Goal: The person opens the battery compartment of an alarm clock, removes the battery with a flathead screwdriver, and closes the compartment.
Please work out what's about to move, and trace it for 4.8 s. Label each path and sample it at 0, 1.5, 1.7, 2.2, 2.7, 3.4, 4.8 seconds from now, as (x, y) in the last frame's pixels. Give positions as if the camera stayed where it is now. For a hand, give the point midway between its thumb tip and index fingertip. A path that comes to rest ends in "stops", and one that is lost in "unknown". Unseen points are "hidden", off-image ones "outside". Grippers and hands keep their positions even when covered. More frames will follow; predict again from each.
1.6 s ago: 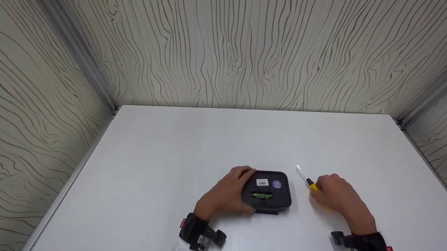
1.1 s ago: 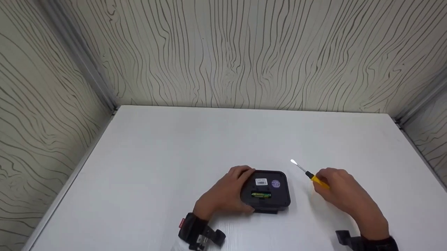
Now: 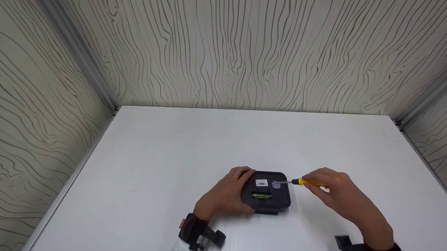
yellow-handled flathead screwdriver: (300, 182) (280, 190) (276, 191) (276, 190) (279, 190) (294, 183) (300, 175)
right hand: (309, 190) (287, 196) (282, 196) (282, 195) (286, 194) (302, 184) (312, 184)

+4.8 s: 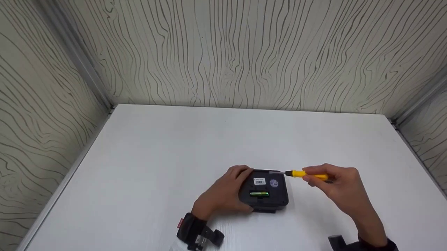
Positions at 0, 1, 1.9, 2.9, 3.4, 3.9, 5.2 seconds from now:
yellow-handled flathead screwdriver: (298, 174) (312, 162) (323, 177) (314, 191) (314, 195) (313, 196) (313, 200)
right hand: (310, 183) (323, 172) (328, 190) (319, 203) (317, 206) (315, 208) (311, 198)

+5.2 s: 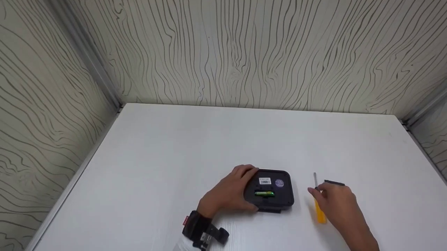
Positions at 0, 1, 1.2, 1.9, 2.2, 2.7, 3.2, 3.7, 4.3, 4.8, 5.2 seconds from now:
green battery: (265, 193) (265, 193) (265, 193) hidden hidden hidden hidden hidden (250, 188) (248, 184) (232, 182)
left hand: (263, 193) (265, 195) (267, 195) (278, 200) (277, 201) (276, 201) (274, 202) (269, 195) (255, 194) (251, 189) (235, 188)
right hand: (317, 199) (303, 187) (305, 186) (316, 182) (321, 183) stops

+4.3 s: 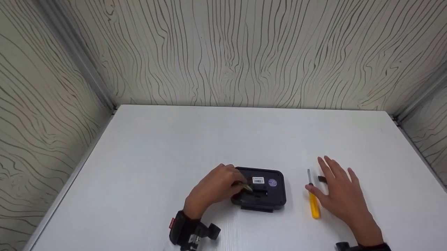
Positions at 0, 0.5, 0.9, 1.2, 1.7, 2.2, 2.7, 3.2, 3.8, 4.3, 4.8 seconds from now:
green battery: (244, 186) (243, 182) (227, 180) (212, 180) (200, 186) stops
left hand: (250, 192) (246, 187) (230, 187) (215, 187) (202, 192) (198, 194) (197, 194) (199, 194) (221, 185) (248, 185) (253, 194)

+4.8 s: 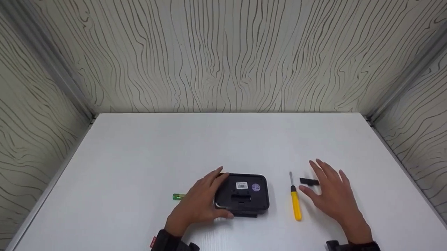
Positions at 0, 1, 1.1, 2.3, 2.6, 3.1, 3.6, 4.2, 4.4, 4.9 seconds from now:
small black battery cover: (309, 182) (309, 182) (310, 181) (311, 184) (311, 184) (312, 181) (311, 179) (294, 181) (286, 183) (277, 187)
right hand: (310, 181) (314, 190) (315, 191) (317, 196) (318, 195) (319, 193) (317, 192) (302, 195) (296, 197) (286, 199)

